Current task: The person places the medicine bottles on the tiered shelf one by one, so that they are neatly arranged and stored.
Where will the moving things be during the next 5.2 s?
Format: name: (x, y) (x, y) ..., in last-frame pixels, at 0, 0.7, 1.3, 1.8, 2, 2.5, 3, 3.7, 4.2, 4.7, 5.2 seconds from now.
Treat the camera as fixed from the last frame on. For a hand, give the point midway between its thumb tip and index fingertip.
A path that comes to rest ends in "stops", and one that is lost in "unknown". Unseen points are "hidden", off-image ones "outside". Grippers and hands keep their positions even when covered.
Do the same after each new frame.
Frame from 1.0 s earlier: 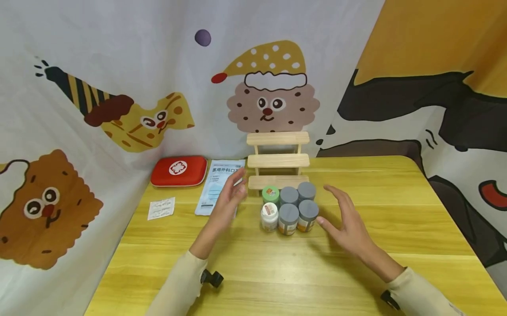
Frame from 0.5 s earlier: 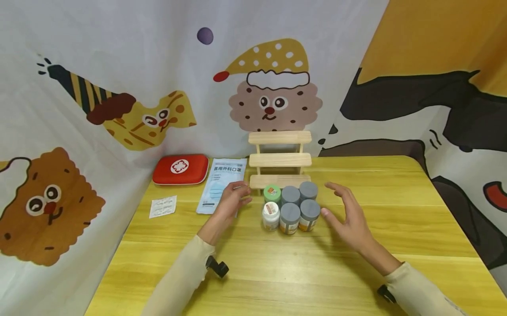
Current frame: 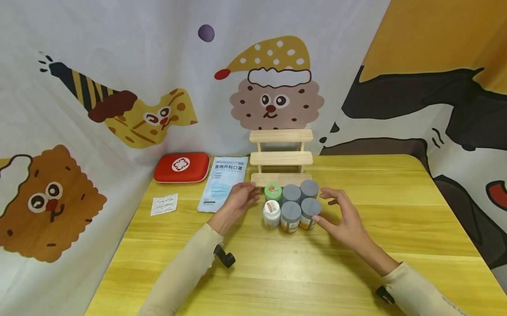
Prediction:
gray-capped medicine bottle: (309, 213) (309, 213) (310, 214) (314, 210) (314, 206) (312, 177) (305, 153) (277, 129) (268, 123) stops
right hand: (320, 204) (315, 209) (315, 209) (320, 204) (320, 199) (322, 171) (313, 146) (282, 120) (272, 112) (268, 110) (273, 111)

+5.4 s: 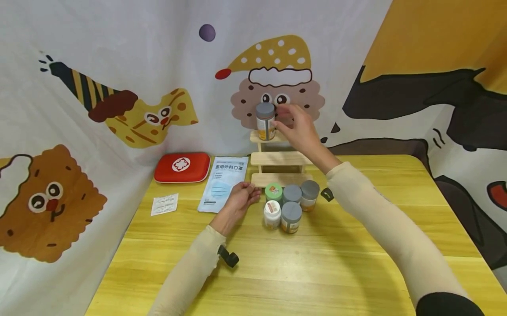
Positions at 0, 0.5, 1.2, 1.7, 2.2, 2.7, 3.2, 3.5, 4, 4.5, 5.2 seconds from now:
gray-capped medicine bottle: (291, 218) (291, 218) (291, 218) (291, 218) (291, 218) (291, 217) (291, 217) (291, 218) (295, 216) (296, 211) (296, 180)
right hand: (277, 114) (286, 130) (302, 170) (303, 196) (299, 210) (296, 215) (295, 215) (296, 215) (300, 212) (301, 204) (303, 170)

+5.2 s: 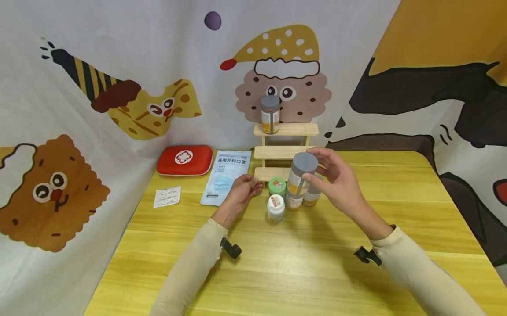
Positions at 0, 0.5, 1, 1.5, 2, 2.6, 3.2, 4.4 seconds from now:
gray-capped medicine bottle: (301, 175) (300, 151) (298, 135) (294, 121) (292, 116) stops
right hand: (309, 165) (306, 140) (304, 124) (299, 112) (297, 105) (295, 103) (294, 103) (305, 123)

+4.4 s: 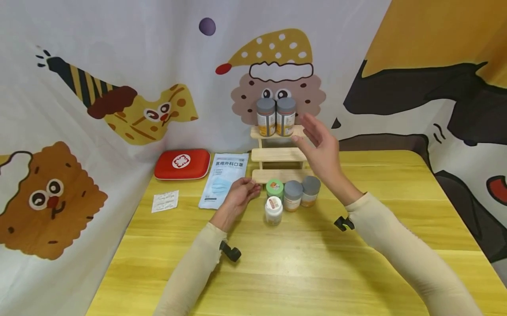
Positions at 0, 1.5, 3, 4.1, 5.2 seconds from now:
white medicine bottle: (273, 210) (273, 210) (274, 215) (284, 203) (309, 149)
right hand: (301, 125) (279, 204) (274, 212) (282, 192) (313, 135)

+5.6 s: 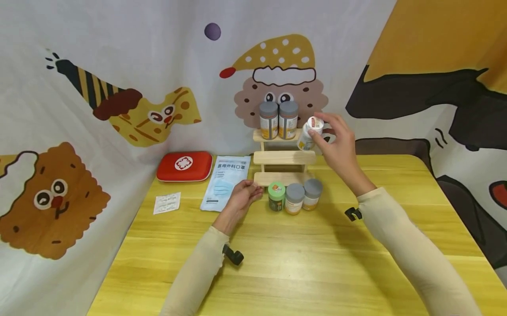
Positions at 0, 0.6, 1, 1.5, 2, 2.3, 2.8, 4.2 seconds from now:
white medicine bottle: (310, 133) (309, 124) (308, 121) stops
right hand: (314, 123) (315, 113) (313, 107) (311, 105) (313, 105) (319, 107) (319, 128) (314, 184)

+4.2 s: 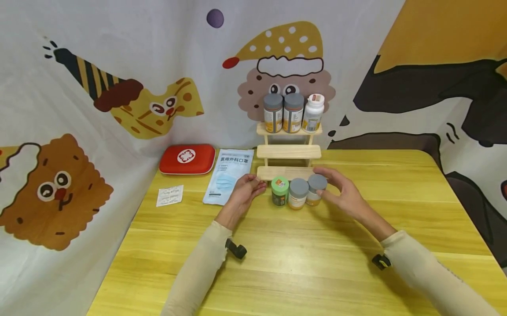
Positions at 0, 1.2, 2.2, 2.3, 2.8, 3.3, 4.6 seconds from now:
gray-capped medicine bottle: (316, 190) (318, 189) (315, 163) (310, 160) (293, 148) (279, 140) (272, 138)
right hand: (319, 180) (320, 180) (316, 153) (314, 149) (296, 138) (282, 133) (275, 129)

